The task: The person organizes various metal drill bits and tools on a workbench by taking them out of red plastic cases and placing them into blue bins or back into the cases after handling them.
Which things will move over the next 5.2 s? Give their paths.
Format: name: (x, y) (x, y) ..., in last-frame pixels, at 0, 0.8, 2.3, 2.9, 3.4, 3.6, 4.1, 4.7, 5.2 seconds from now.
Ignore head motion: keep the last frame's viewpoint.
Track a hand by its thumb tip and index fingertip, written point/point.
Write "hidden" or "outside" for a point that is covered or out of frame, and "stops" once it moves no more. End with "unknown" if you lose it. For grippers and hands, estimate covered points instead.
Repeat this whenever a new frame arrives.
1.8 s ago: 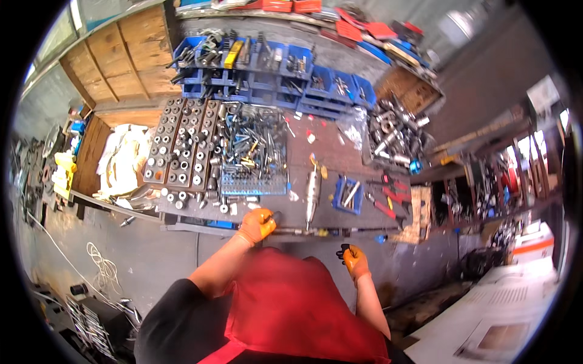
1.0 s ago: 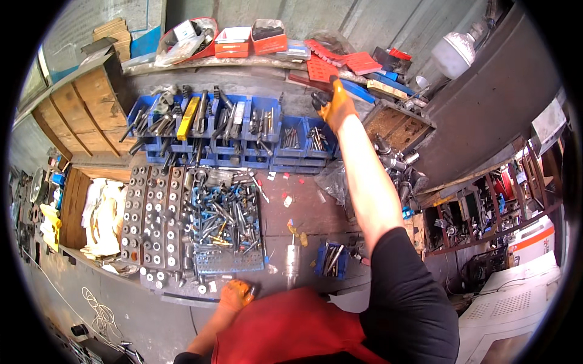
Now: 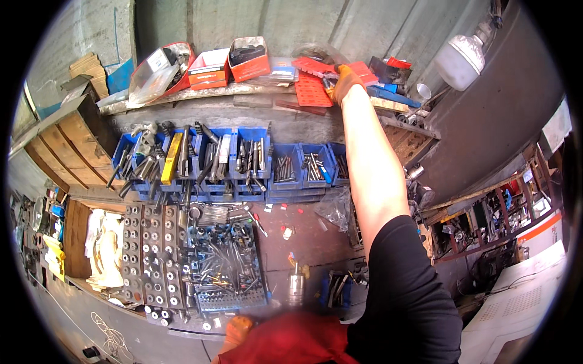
red ribbed drill bit case with clear base: (315, 67) (278, 281) (234, 361) (239, 356) (230, 363) (226, 360) (208, 347) (216, 351) (247, 341)
left hand: (256, 322)/(251, 319) (248, 343)/(250, 340) outside/(204, 341) (235, 361)/(226, 348) outside/(217, 359) (216, 362)/(204, 357) (217, 360)/(210, 355) (211, 362)/(200, 352) (256, 363)/(253, 353)
right hand: (333, 67)/(329, 71) (327, 250)/(302, 235) outside/(285, 315) (256, 346)/(252, 338) (240, 351)/(232, 337) (265, 346)/(261, 322) outside/(249, 358) outside/(245, 337) (275, 351)/(260, 337)

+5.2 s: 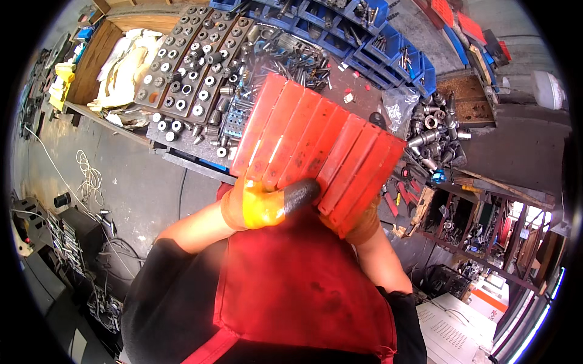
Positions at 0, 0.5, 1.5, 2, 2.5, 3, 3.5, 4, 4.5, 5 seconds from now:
red ribbed drill bit case with clear base: (314, 150) (329, 157) (316, 146) (306, 122) (294, 120) (360, 122) (374, 124) stops
dark metal drill bit: hidden hidden hidden hidden hidden (389, 187) (435, 203) (448, 240) (449, 263) (446, 265)
left hand: (294, 188)/(307, 170) (299, 208)/(318, 190) (306, 171)/(318, 147) (290, 166)/(293, 132) (296, 142)/(309, 125) (360, 126)/(360, 119) (426, 187)/(425, 182) (449, 250)/(437, 231) (441, 276)/(445, 253) (429, 274)/(446, 263)
right hand: (317, 190)/(323, 160) (321, 186)/(329, 153) (324, 193)/(363, 137) (344, 165)/(365, 137) (302, 177)/(322, 156) (390, 192)/(392, 187) (437, 218)/(445, 204) (452, 240)/(461, 229) (450, 263)/(470, 248) (454, 270)/(467, 241)

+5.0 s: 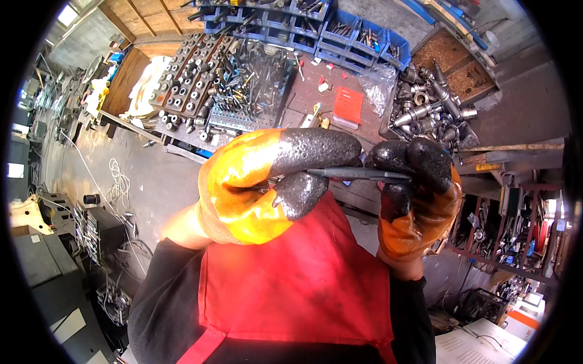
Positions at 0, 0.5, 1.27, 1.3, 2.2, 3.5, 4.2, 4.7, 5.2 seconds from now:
dark metal drill bit: (357, 174) (352, 181) (366, 157) (366, 156) hidden hidden hidden hidden hidden
left hand: (307, 174)/(335, 153) (298, 180)/(327, 154) (333, 118)/(346, 105) (334, 116)/(345, 106) (341, 105)/(346, 101) (338, 123)/(347, 114) (339, 144)/(344, 136) (333, 136)/(336, 124) (334, 136)/(340, 125)
right hand: (392, 193)/(411, 146) (378, 192)/(399, 149) (376, 171)/(377, 163) (376, 170)/(378, 162) (366, 145)/(373, 140) (367, 127)/(372, 123) outside outside outside

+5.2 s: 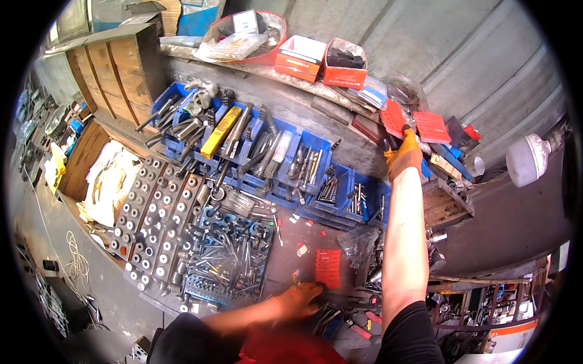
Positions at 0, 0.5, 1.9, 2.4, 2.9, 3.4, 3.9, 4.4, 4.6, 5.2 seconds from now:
red drill bit case with black printed markings: (394, 118) (428, 144) (304, 357) (338, 256) (330, 259) stops
clear plastic tap case with label: (235, 46) (235, 46) (235, 46) (235, 46) (235, 46) (235, 46) (248, 43) (236, 65) (301, 214) outside
left hand: (315, 307)/(321, 294) (306, 304)/(314, 294) (304, 358)/(311, 344) (297, 324)/(302, 315) (257, 249)/(259, 233) (209, 94)/(211, 84) (248, 59)/(225, 35) (219, 118)/(201, 38) (250, 256)/(232, 157) unknown
right hand: (406, 125)/(399, 126) (441, 163)/(439, 148) (316, 351)/(310, 348) (348, 264)/(345, 260) (345, 279)/(351, 274) (349, 287)/(354, 279) (336, 282)/(339, 276) (344, 286)/(346, 278) (353, 284)/(358, 269) outside

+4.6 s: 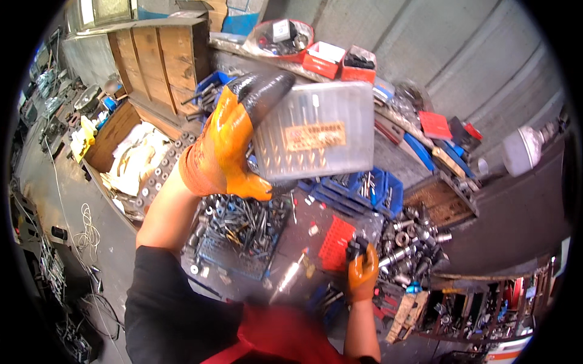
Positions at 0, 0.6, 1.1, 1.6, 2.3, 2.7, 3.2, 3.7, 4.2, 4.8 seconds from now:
clear plastic tap case with label: (312, 131) (343, 355) outside outside outside (321, 348) (286, 188) (281, 32) stops
red and white cardboard box of red cases: (323, 60) (323, 60) (323, 60) (323, 60) (323, 60) (323, 60) (323, 60) (323, 60) (324, 53) (356, 103)
left hand: (274, 171)/(280, 84) outside outside unknown
right hand: (356, 256)/(361, 242) outside/(389, 330) outside outside outside (346, 340)/(345, 326) (322, 310)/(319, 298) (306, 292)/(308, 283) (297, 274)/(300, 263) (338, 203)/(353, 174)

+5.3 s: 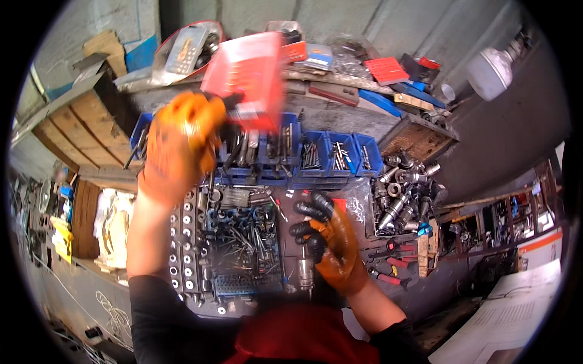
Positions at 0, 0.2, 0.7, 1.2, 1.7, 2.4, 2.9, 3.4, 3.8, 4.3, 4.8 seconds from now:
red five-tube drill bit case: (386, 70) (386, 70) (386, 70) (382, 66) (372, 148) (394, 307) (322, 310) (326, 310) (360, 291) (330, 262) (293, 219)
red and white cardboard box of red cases: (246, 80) (230, 42) (249, 48) (238, 49) (238, 49) hidden hidden hidden hidden hidden hidden
left hand: (210, 134)/(229, 107) (220, 62)/(234, 45) (232, 62)/(238, 41) (257, 260)/(263, 244) (293, 245)/(295, 218) (381, 346)/(386, 320) (329, 331)/(330, 318) (333, 333)/(333, 318) (356, 313)/(359, 300) (321, 287)/(324, 280) (302, 293)/(308, 284)
right hand: (310, 240)/(316, 197) (319, 250)/(323, 220) (371, 154)/(371, 146) (373, 67)/(375, 79) (387, 171)/(378, 155) (407, 326)/(405, 303) (337, 322)/(331, 320) (338, 320)/(330, 315) (367, 305)/(361, 300) (338, 272)/(334, 267) (319, 229)/(340, 209)

